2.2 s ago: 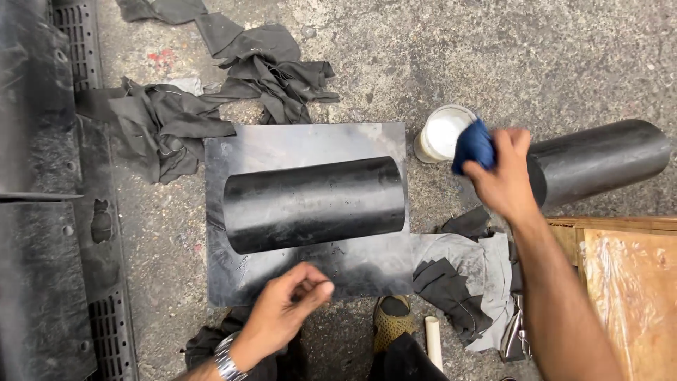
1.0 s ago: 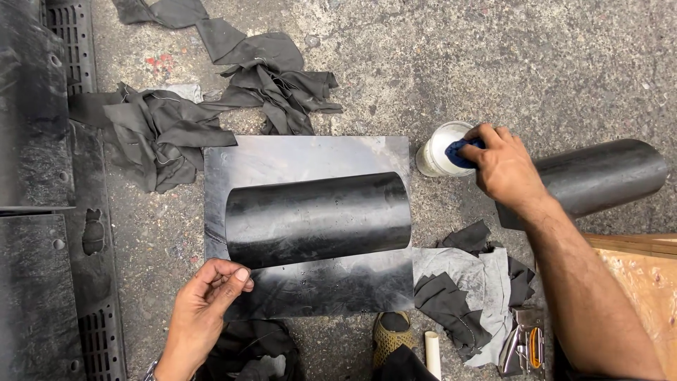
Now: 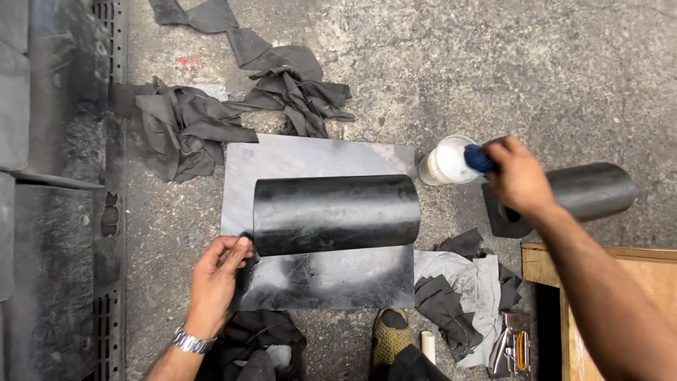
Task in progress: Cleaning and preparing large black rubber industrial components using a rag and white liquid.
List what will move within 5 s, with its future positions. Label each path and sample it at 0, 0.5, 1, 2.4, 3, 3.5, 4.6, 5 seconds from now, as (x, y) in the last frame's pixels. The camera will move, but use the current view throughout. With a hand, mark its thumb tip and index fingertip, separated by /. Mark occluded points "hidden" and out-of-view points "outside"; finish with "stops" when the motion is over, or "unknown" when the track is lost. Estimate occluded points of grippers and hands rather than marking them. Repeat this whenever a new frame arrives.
blue rag: (479, 159) (517, 167) (371, 205) (301, 217) (276, 258) (284, 260) (366, 188) (330, 211)
black rubber D-shaped fender: (335, 215) (335, 215) (335, 215) (364, 223) (355, 230) (347, 237) (319, 218) (330, 220)
left hand: (243, 242)/(248, 245) (239, 241)/(245, 243) (249, 235)/(257, 235) (274, 269)/(267, 238) (279, 275)/(274, 250) (262, 250)/(272, 246) (231, 231)/(267, 221) (239, 228)/(272, 221)
right hand: (495, 172)/(482, 149) (530, 172)/(518, 151) (388, 243)/(377, 207) (294, 222)/(306, 197) (308, 270)/(301, 242) (317, 273)/(311, 242) (360, 222)/(354, 193) (350, 232)/(339, 209)

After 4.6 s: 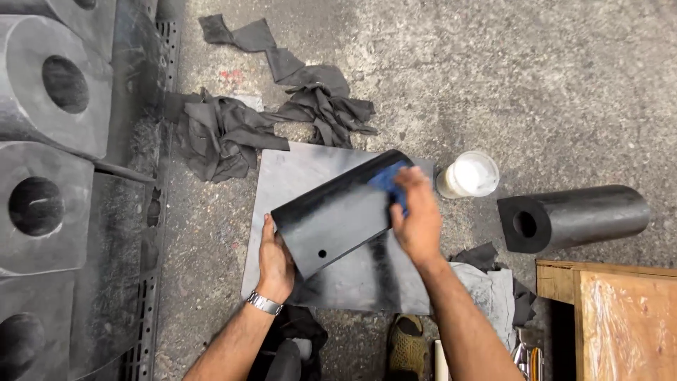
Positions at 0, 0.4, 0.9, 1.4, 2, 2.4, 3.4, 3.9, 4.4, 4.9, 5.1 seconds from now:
blue rag: (390, 182) (357, 202) (400, 186) (410, 175) (379, 171) (368, 142) (276, 210) (386, 175) (362, 185) (356, 171) (356, 173)
black rubber D-shaped fender: (344, 214) (354, 216) (353, 211) (345, 205) (345, 226) (340, 218) hidden hidden (318, 214) (287, 229) (337, 195)
left hand: (266, 219)/(295, 214) (272, 217)/(300, 215) (270, 221)/(300, 216) (282, 229)/(296, 238) (268, 241)/(294, 249) (267, 235)/(297, 235) unknown
right hand: (384, 213)/(380, 185) (374, 222)/(365, 201) (423, 190)/(425, 175) (398, 195)/(395, 174) (383, 193)/(384, 168) (369, 177)/(364, 152) outside outside (342, 207)/(351, 184) (357, 196)/(368, 169) (347, 211)/(355, 182)

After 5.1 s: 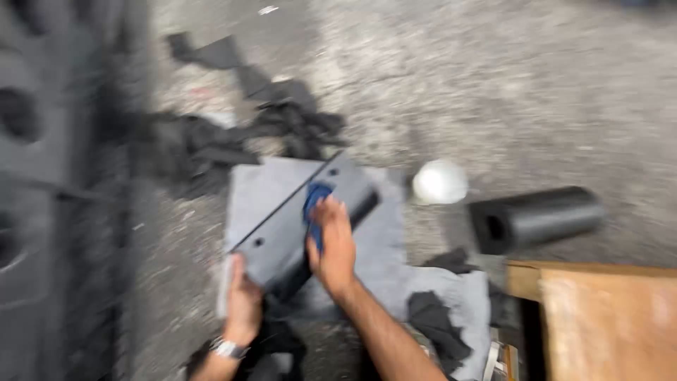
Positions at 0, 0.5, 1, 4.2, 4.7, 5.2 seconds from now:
blue rag: (316, 210) (290, 263) (347, 275) hidden hidden hidden
black rubber D-shaped fender: (301, 231) (289, 252) (290, 257) hidden hidden hidden
left hand: (252, 275)/(263, 281) (223, 283)/(235, 283) (320, 288)/(287, 270) unknown
right hand: (312, 246)/(316, 218) (293, 279)/(300, 257) (344, 267)/(341, 266) unknown

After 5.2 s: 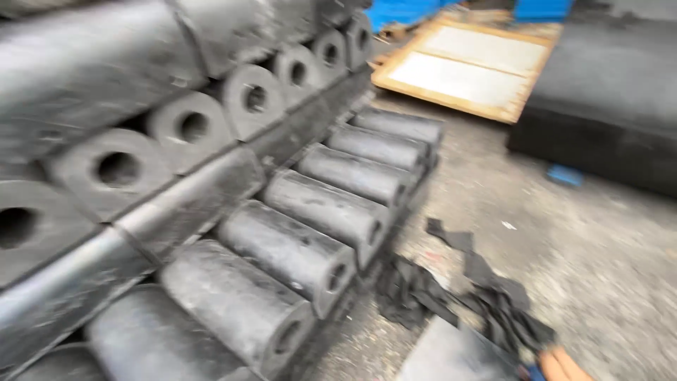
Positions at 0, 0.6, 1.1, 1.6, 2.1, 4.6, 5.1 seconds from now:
blue rag: hidden (462, 283) (453, 298) (514, 304) outside hidden hidden
black rubber D-shaped fender: hidden (502, 341) (497, 331) (496, 330) (510, 330) hidden hidden
left hand: outside outside/(496, 341) outside/(442, 291) outside/(451, 278) (477, 379)/(462, 275) unknown
right hand: (523, 363)/(536, 357) (481, 295)/(484, 276) (459, 313)/(465, 291) (506, 312)/(521, 295) outside unknown

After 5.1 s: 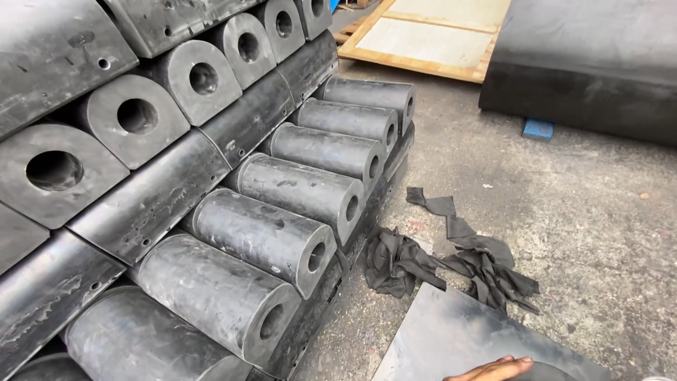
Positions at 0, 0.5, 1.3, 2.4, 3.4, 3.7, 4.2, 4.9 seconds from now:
blue rag: hidden outside outside outside outside outside outside (548, 377)
black rubber D-shaped fender: hidden outside outside outside outside outside (511, 375) (507, 368)

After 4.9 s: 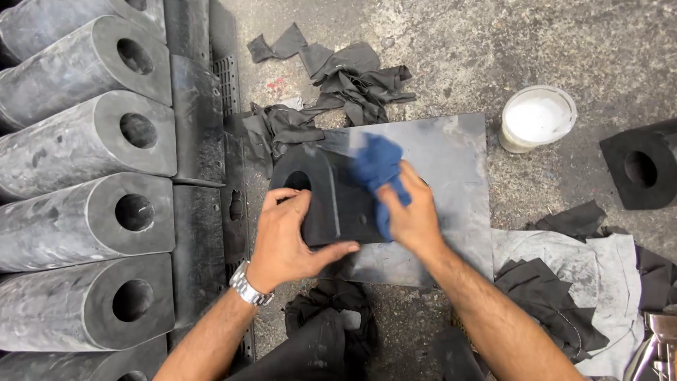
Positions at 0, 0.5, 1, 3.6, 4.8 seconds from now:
blue rag: (380, 175) (411, 217) outside hidden hidden
black rubber D-shaped fender: (333, 198) (315, 212) (597, 321) hidden hidden
left hand: (353, 251)/(325, 200) (283, 199)/(262, 215) (463, 335)/(464, 270) outside outside
right hand: (381, 191)/(374, 168) (405, 202)/(398, 210) outside (228, 377)/(227, 352) outside

